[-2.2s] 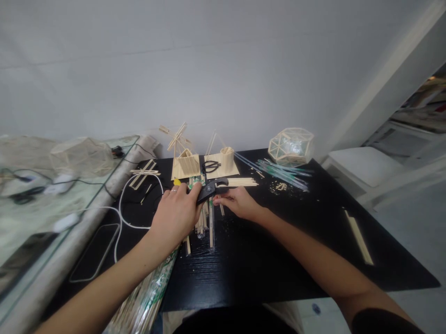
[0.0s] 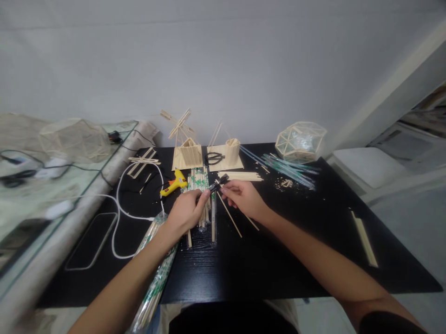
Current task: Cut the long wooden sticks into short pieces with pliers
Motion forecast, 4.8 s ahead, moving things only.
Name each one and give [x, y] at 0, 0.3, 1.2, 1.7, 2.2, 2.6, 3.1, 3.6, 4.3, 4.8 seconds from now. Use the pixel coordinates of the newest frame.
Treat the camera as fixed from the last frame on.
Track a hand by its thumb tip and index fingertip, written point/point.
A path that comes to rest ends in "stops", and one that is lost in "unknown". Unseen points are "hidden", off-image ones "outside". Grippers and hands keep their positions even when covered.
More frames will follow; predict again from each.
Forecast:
black pliers: [215, 186] [215, 187] [212, 192] [211, 192] [213, 191] [216, 195] [213, 193] [213, 190] [211, 188] [208, 183]
long wooden stick: [241, 211] [240, 210] [239, 210] [240, 216] [238, 217] [242, 226] [249, 218] [285, 172] [285, 174] [269, 174]
left hand: [209, 191]/[203, 206] [209, 191]/[201, 207] [206, 196]/[206, 198] [205, 197]/[202, 206] [207, 195]/[200, 209] [209, 197]/[203, 213] [208, 195]/[200, 211] [207, 193]/[196, 210] [205, 190]/[193, 208] [201, 187]/[194, 206]
right hand: [219, 190]/[222, 192] [220, 189]/[222, 193] [219, 193]/[221, 201] [221, 195]/[222, 202] [221, 199]/[220, 184] [223, 202]/[217, 189] [229, 193]/[223, 178] [287, 149]/[300, 139] [287, 156]/[301, 144] [266, 154]/[271, 149]

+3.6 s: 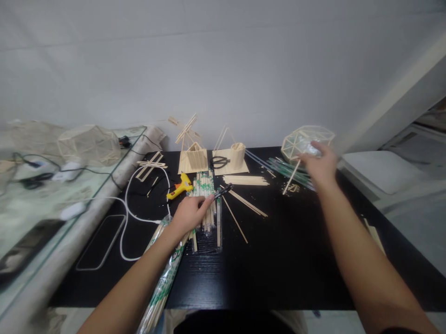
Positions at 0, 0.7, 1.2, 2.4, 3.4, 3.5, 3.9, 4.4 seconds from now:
black pliers: [219, 194] [217, 192] [214, 187] [214, 188] [213, 187] [211, 184] [196, 180] hidden
long wooden stick: [292, 176] [292, 179] [275, 179] hidden hidden hidden hidden hidden
long wooden stick: [246, 203] [246, 203] [246, 203] [239, 199] [240, 202] [239, 199] [226, 210] [230, 214]
left hand: [212, 197]/[202, 214] [211, 195]/[199, 212] [207, 191]/[200, 210] [207, 191]/[201, 209] [206, 190]/[201, 208] [205, 190]/[201, 205] [204, 189]/[201, 196] unknown
right hand: [294, 153]/[307, 143] [294, 160]/[308, 148] [272, 159]/[277, 153] [239, 201]/[239, 196] [239, 201]/[241, 204] [238, 199]/[240, 203] [227, 211]/[230, 214] [224, 214]/[227, 213]

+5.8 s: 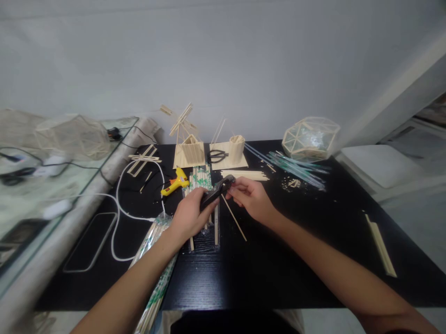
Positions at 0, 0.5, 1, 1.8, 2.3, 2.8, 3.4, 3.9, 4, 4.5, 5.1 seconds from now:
black pliers: [216, 191] [217, 192] [218, 190] [217, 189] [217, 189] [217, 191] [217, 191] [217, 197] [218, 197] [216, 195] [208, 182]
long wooden stick: [233, 189] [233, 189] [233, 188] [230, 189] [232, 189] [232, 191] [231, 190] [250, 215] [251, 219] [265, 223] [268, 201]
left hand: [216, 200]/[210, 198] [215, 200]/[208, 204] [214, 197]/[207, 207] [213, 197]/[204, 208] [213, 197]/[205, 205] [211, 199]/[209, 201] [213, 198]/[205, 208] [215, 199]/[205, 208] [216, 200]/[205, 209] [216, 200]/[202, 209] [205, 188]/[198, 205]
right hand: [226, 189]/[228, 190] [225, 188]/[229, 193] [226, 187]/[230, 194] [224, 189]/[226, 192] [226, 189]/[231, 198] [226, 191]/[226, 200] [226, 189]/[230, 199] [230, 196]/[226, 189] [229, 197]/[227, 193] [228, 196]/[230, 192] [243, 174]/[239, 171]

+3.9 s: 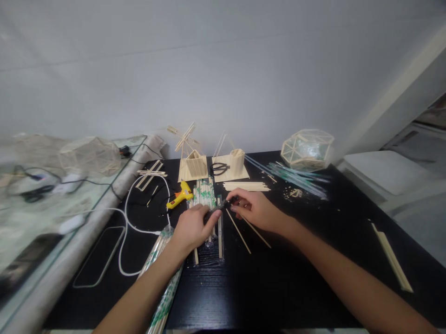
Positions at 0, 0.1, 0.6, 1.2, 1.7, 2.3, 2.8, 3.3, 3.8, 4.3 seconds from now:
black pliers: [220, 209] [220, 209] [219, 206] [211, 194] [202, 192] [212, 199] [218, 201] [218, 202] [209, 196] [169, 186]
long wooden stick: [252, 226] [253, 230] [267, 234] [268, 212] [230, 194] [242, 226] [246, 229] [251, 227] [241, 228] [215, 199]
left hand: [218, 211]/[209, 220] [219, 212]/[209, 222] [219, 212]/[205, 221] [208, 200]/[202, 217] [211, 203]/[206, 215] [214, 207]/[209, 208] [216, 210]/[208, 204] [216, 211]/[207, 212] [215, 205]/[211, 219] [194, 192]/[190, 194]
right hand: [232, 208]/[228, 201] [231, 209]/[229, 205] [230, 207]/[232, 203] [243, 186]/[239, 183] [243, 180]/[249, 179] [231, 199]/[228, 195] [228, 205]/[225, 205] [229, 206]/[227, 207] [232, 197]/[231, 189] [233, 205]/[241, 203]

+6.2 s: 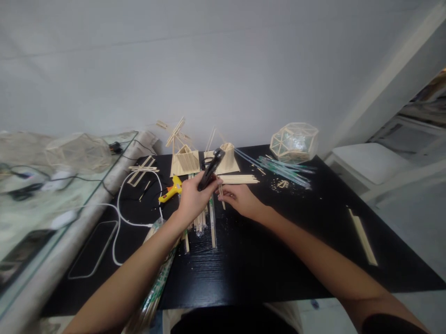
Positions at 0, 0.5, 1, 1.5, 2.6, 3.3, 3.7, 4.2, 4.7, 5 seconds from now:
black pliers: [210, 170] [211, 169] [214, 172] [207, 182] [212, 186] [210, 187] [202, 186] [211, 192] stops
thin wooden stick: [222, 195] [222, 196] [222, 198] [223, 199] [223, 200] [224, 203] [213, 203] stops
long wooden stick: [224, 195] [224, 196] [224, 198] [224, 199] [224, 200] [225, 203] [239, 211] [236, 216] [233, 212] [229, 206]
left hand: [220, 180]/[217, 181] [222, 181]/[219, 183] [223, 184]/[220, 185] [204, 192]/[195, 182] [214, 199]/[196, 188] [193, 196]/[194, 188] [202, 192]/[196, 193] [207, 196]/[198, 211] [207, 195]/[198, 211] [207, 196]/[200, 208]
right hand: [219, 197]/[218, 198] [219, 200]/[220, 201] [218, 195]/[218, 198] [218, 195]/[215, 198] [217, 195]/[216, 198] [217, 198]/[214, 198] [226, 205]/[229, 201] [223, 193]/[225, 200] [214, 194]/[215, 199] [215, 193]/[215, 201]

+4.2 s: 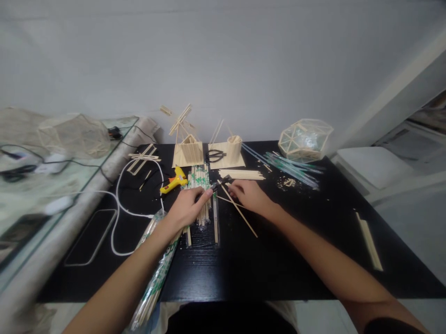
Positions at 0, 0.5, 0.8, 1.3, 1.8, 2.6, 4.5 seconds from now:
long wooden stick: [240, 212] [239, 209] [235, 202] [239, 215] [241, 213] [246, 228] hidden
right hand: [228, 187]/[230, 195] [220, 188]/[220, 194] [222, 188]/[221, 196] [220, 196]/[222, 206] [220, 194]/[220, 195] [225, 203]/[219, 185] [235, 187]/[229, 181]

